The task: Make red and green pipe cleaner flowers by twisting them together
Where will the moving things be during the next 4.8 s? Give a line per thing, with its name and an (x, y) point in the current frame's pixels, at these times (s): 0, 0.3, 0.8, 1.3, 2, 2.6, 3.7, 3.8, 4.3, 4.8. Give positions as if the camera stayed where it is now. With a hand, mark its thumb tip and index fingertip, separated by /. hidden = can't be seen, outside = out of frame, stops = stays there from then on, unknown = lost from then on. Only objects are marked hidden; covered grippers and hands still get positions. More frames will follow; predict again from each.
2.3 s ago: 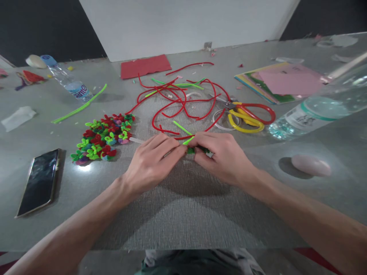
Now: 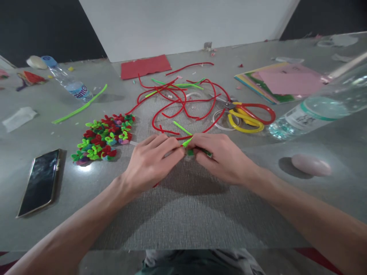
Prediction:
dark green coiled pipe cleaner: (199, 152) (198, 152) (197, 151) (200, 153) (203, 153) (203, 152) (194, 139) stops
thin clear plastic rod: (135, 143) (133, 143) hidden hidden hidden (186, 152) (175, 139) stops
left hand: (181, 151)/(178, 157) (180, 150)/(176, 157) (181, 151)/(178, 153) (184, 154)/(177, 156) (179, 150)/(177, 156) (177, 150)/(177, 154) (170, 141)/(169, 142) stops
right hand: (198, 151)/(189, 156) (197, 151)/(190, 157) (196, 150)/(191, 156) (196, 152)/(188, 157) (196, 153)/(191, 161) (198, 152)/(192, 161) (201, 143)/(205, 142) (201, 144)/(206, 142) (202, 141)/(208, 139) (204, 138)/(207, 135)

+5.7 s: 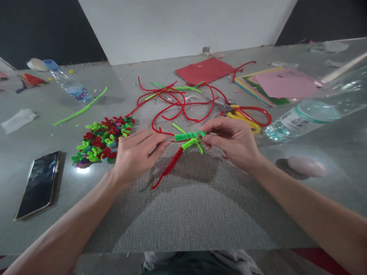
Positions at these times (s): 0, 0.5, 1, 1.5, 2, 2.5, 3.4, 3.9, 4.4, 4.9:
dark green coiled pipe cleaner: (190, 136) (192, 141) (199, 153) (201, 153) (202, 155) (205, 154) (208, 149) (211, 145) (229, 118) (232, 110)
thin clear plastic rod: (171, 139) (174, 142) (181, 153) (183, 153) (183, 154) (185, 153) (182, 150) (177, 142) (165, 126) hidden
red cord with red and lime pipe cleaner coils: (176, 157) (176, 157) (176, 157) (176, 157) (176, 157) (176, 157) (176, 157) (176, 157) (176, 157) (173, 168)
left hand: (167, 141)/(167, 141) (171, 145)/(170, 145) (179, 153)/(175, 154) (180, 152)/(175, 154) (180, 154)/(175, 156) (180, 153)/(175, 155) (175, 150)/(171, 152) (166, 142)/(165, 143) (155, 131)/(161, 128) (203, 140)/(201, 140)
right hand: (201, 138)/(201, 133) (196, 146)/(196, 140) (198, 158)/(198, 153) (202, 158)/(204, 156) (199, 160)/(197, 155) (200, 158)/(202, 157) (202, 154)/(199, 152) (206, 148)/(203, 145) (214, 116)/(213, 117) (222, 111)/(224, 109)

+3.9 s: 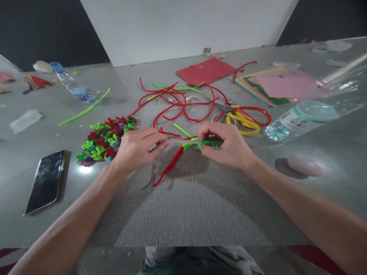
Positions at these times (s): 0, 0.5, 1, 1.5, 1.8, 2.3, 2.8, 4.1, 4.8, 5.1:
dark green coiled pipe cleaner: (211, 144) (228, 118) (231, 110) (233, 111) (216, 122) (212, 129) (209, 131) (201, 138) (198, 144) (195, 137)
thin clear plastic rod: (178, 141) (167, 126) hidden hidden hidden hidden (159, 119) stops
red cord with red and lime pipe cleaner coils: (177, 157) (177, 157) (174, 166) (169, 171) (157, 172) (158, 160) (159, 157) (160, 168) (160, 171) (161, 166)
left hand: (167, 141)/(167, 142) (157, 130)/(162, 128) (203, 139)/(202, 139) (192, 126)/(186, 135) (180, 140)/(182, 133) (169, 125)/(171, 125) (170, 125)/(173, 126) (181, 138)/(184, 139) (183, 145)/(187, 141) (180, 135)/(179, 133)
right hand: (206, 147)/(203, 144) (214, 116)/(213, 117) (221, 111)/(223, 109) (222, 111)/(222, 108) (206, 127)/(206, 120) (201, 130)/(201, 127) (198, 132)/(201, 129) (196, 140)/(193, 138) (191, 146)/(188, 145) (195, 142)/(193, 132)

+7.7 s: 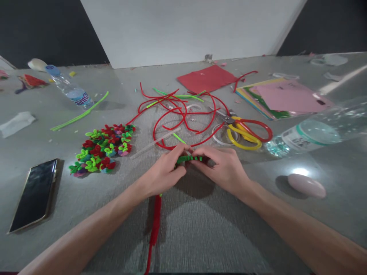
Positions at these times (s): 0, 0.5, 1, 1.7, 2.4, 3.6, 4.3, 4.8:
dark green coiled pipe cleaner: (189, 159) (190, 152) (186, 155) (181, 160) hidden (177, 156) (133, 141) hidden
red cord with red and lime pipe cleaner coils: (158, 200) (159, 195) (158, 213) (159, 203) (156, 200) (157, 196) (162, 163) (159, 159)
left hand: (181, 168)/(196, 157) (186, 151)/(190, 146) (191, 158)/(188, 166) (190, 149)/(183, 165) (189, 160)/(184, 172) (190, 158)/(185, 163) (135, 124)/(134, 132) unknown
right hand: (192, 160)/(193, 159) (193, 157)/(198, 153) (193, 160)/(197, 167) (195, 157)/(198, 164) (198, 153)/(201, 160) (201, 150)/(202, 157) (195, 171)/(183, 165) (194, 164)/(192, 167)

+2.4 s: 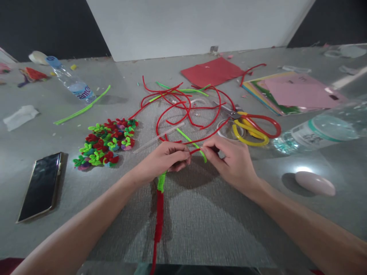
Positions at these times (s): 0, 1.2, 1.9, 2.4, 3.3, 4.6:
dark green coiled pipe cleaner: hidden (181, 151) (136, 135) hidden hidden (177, 155)
red cord with red and lime pipe cleaner coils: (160, 195) (161, 191) (165, 158) (162, 155) (180, 186) (180, 188)
left hand: (193, 155)/(188, 167) (194, 153)/(189, 158) (138, 118)/(137, 126) unknown
right hand: (203, 148)/(205, 156) (205, 145)/(207, 153) (199, 167)/(187, 160) (198, 159)/(196, 163) (198, 154)/(201, 160) (201, 157)/(196, 147)

